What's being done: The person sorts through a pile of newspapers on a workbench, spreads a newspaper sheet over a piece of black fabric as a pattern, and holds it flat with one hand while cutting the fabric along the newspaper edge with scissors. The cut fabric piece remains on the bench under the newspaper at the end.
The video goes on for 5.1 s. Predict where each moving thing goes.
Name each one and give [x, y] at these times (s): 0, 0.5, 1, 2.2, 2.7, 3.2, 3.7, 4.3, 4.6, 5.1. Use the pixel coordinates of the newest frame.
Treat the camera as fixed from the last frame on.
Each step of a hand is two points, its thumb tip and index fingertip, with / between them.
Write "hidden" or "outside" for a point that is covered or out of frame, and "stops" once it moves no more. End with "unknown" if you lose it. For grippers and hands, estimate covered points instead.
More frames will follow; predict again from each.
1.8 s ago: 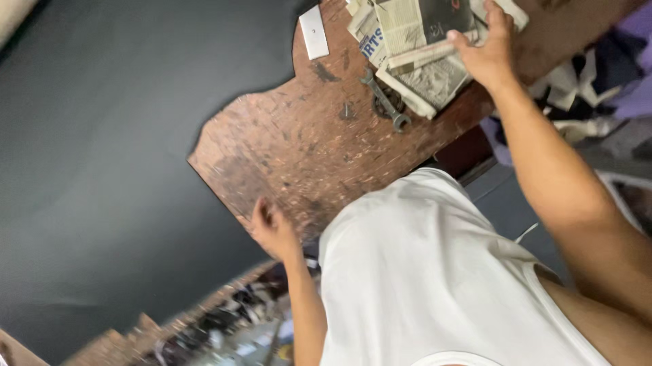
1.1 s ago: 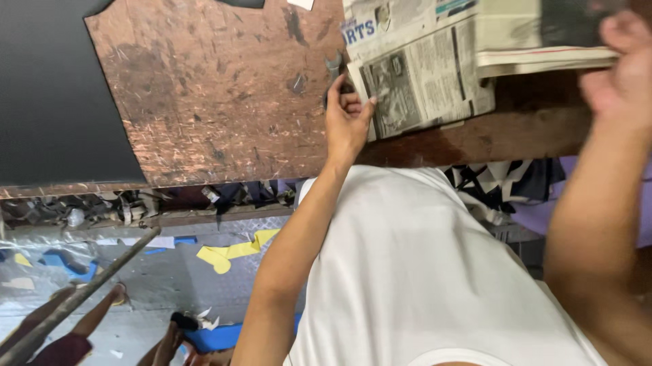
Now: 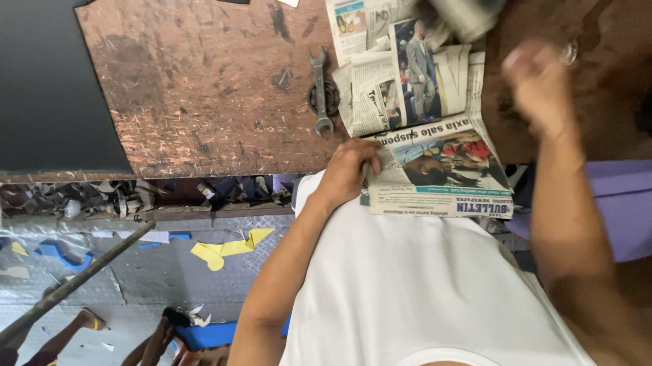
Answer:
stack of newspapers: [418, 112] [421, 109] [431, 95] [443, 103] [416, 99] [428, 92] [435, 87] [426, 53] [433, 55] [435, 74]
folded newspaper with black Crossover ad: [467, 15] [467, 15] [467, 15] [589, 63] [493, 100] [509, 126] stops
left hand: [365, 164]/[374, 167] [369, 138]/[354, 117] [380, 129]/[367, 105] [414, 175]/[433, 168] [372, 86]/[354, 70] [409, 169]/[428, 161] [413, 75]/[416, 39] [431, 51]/[431, 30] [457, 110]/[453, 92] [421, 118]/[433, 97]
right hand: [509, 66]/[518, 56] [465, 98]/[476, 81] [491, 48]/[499, 33] [619, 65]/[618, 48] [525, 138]/[542, 112] [512, 113]/[481, 102] [473, 119]/[472, 106] [494, 74]/[495, 60] [498, 58]/[501, 38] [479, 102]/[495, 76]

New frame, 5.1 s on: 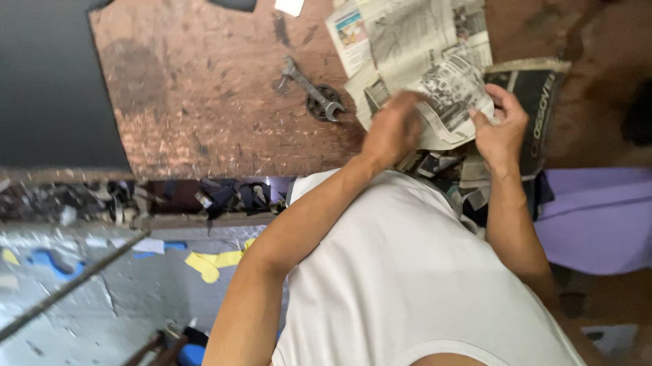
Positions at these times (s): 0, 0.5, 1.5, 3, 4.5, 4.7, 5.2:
stack of newspapers: [428, 81] [430, 91] [418, 97] [425, 100] [417, 100] [418, 99] [421, 95]
curved newspaper pattern piece: hidden hidden hidden hidden [458, 135] [453, 138] [345, 61]
left hand: [415, 123]/[426, 102] [404, 122]/[398, 85] [380, 88]/[393, 106] [375, 61]/[366, 51] [457, 217]/[464, 208] [458, 226]/[463, 219] [268, 60]/[268, 60]
right hand: [471, 109]/[486, 84] [504, 75]/[506, 58] [442, 106]/[476, 79] [464, 127]/[476, 103] [486, 124]/[487, 107] [466, 125]/[486, 109] [451, 111]/[485, 78]

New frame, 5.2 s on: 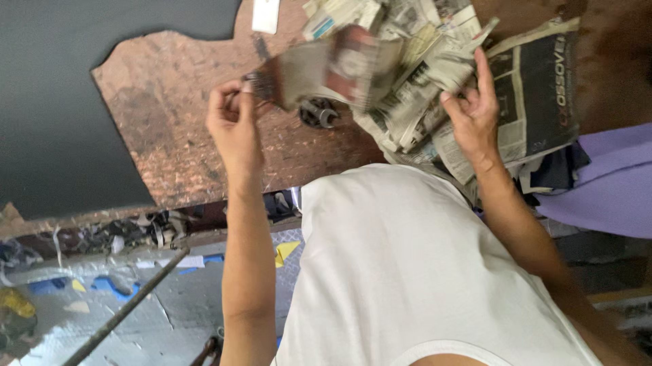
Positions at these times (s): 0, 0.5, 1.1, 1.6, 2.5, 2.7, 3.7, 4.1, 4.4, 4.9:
stack of newspapers: [418, 81] [420, 87] [420, 87] [425, 103] [436, 113] [426, 109] [397, 70] [402, 52] [402, 52] hidden
folded newspaper with black Crossover ad: [525, 100] [525, 100] [525, 96] [515, 70] [500, 68] [508, 93] outside outside hidden hidden
curved newspaper pattern piece: [326, 71] [230, 87] [225, 99] [229, 103] [225, 116] [225, 117] [193, 154] [191, 183] [162, 207] [137, 250]
metal wrench: [321, 114] [321, 114] [321, 114] [321, 114] [321, 114] [321, 114] [321, 114] [290, 102] [290, 84] hidden
left hand: [250, 86]/[251, 85] [193, 137]/[194, 137] [180, 156]/[180, 156] [186, 163]/[187, 162] [180, 175]/[181, 176] [184, 180]/[185, 180] [156, 214]/[158, 211] [158, 232]/[162, 228] [131, 260]/[133, 258] [109, 265]/[112, 262]
right hand: [447, 96]/[479, 55] [553, 119]/[576, 104] [528, 148]/[542, 135] [532, 114]/[549, 97] [540, 107]/[539, 97] [526, 138]/[532, 131] [388, 9]/outside [309, 127]/[299, 88] [328, 118]/[305, 79] unknown

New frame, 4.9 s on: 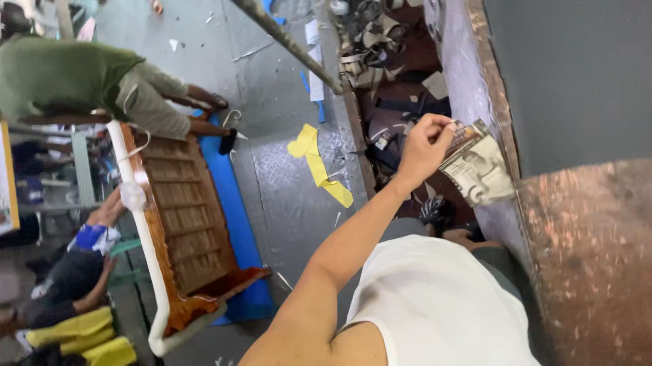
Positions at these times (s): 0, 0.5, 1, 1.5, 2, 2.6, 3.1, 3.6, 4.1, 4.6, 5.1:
curved newspaper pattern piece: [474, 163] [520, 132] [570, 115] [564, 51] [560, 69] [553, 68] [547, 70] [545, 73] [553, 70] [555, 68] [559, 65]
left hand: [452, 127]/[450, 124] [519, 119]/[523, 114] outside outside outside outside outside outside outside outside outside

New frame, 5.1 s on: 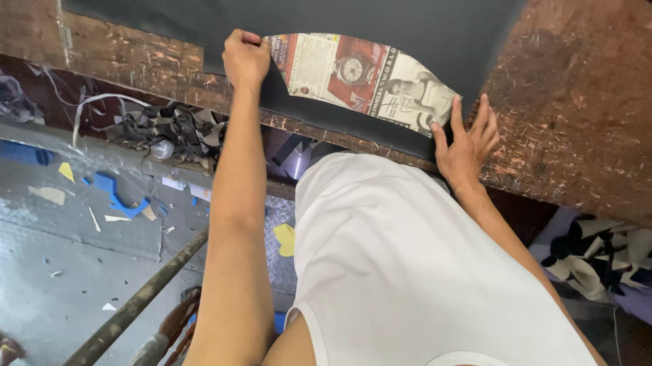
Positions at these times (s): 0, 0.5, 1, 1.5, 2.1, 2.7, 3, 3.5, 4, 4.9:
metal wrench: hidden outside outside outside [617, 127] [462, 83] [449, 85] [444, 83] [363, 77] [348, 54]
round metal ball bearing: hidden outside outside outside [587, 165] [442, 112] [435, 105] stops
left hand: [266, 41]/[255, 38] [420, 121]/[431, 104] [428, 129]/[440, 102] [432, 128]/[445, 100] [435, 126]/[448, 99] [429, 131]/[419, 71] [420, 132]/[411, 75] [331, 78]/[319, 48] [290, 69]/[272, 40] [492, 136]/[505, 129]
right hand: [434, 129]/[456, 101] [427, 129]/[450, 99] [639, 146]/outside [642, 152]/outside [575, 150]/[597, 138] [440, 109]/[454, 90] [465, 99]/[460, 95] [455, 105]/[457, 96] [392, 85]/[389, 82] [546, 184]/[545, 180]

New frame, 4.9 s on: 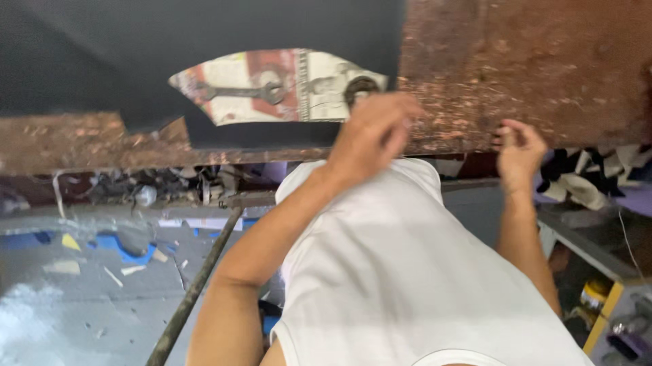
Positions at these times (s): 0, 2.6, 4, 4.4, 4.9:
red-handled scissors: hidden [640, 12] [463, 120] [448, 126] [427, 145]
left hand: [408, 124]/[416, 116] [369, 169]/[358, 157] [193, 83]/[181, 84] [194, 86]/[179, 88] [192, 89]/[178, 90]
right hand: [505, 128]/[503, 123] outside [455, 137]/[464, 133] [448, 150]/[448, 132] [408, 166]/[412, 152]

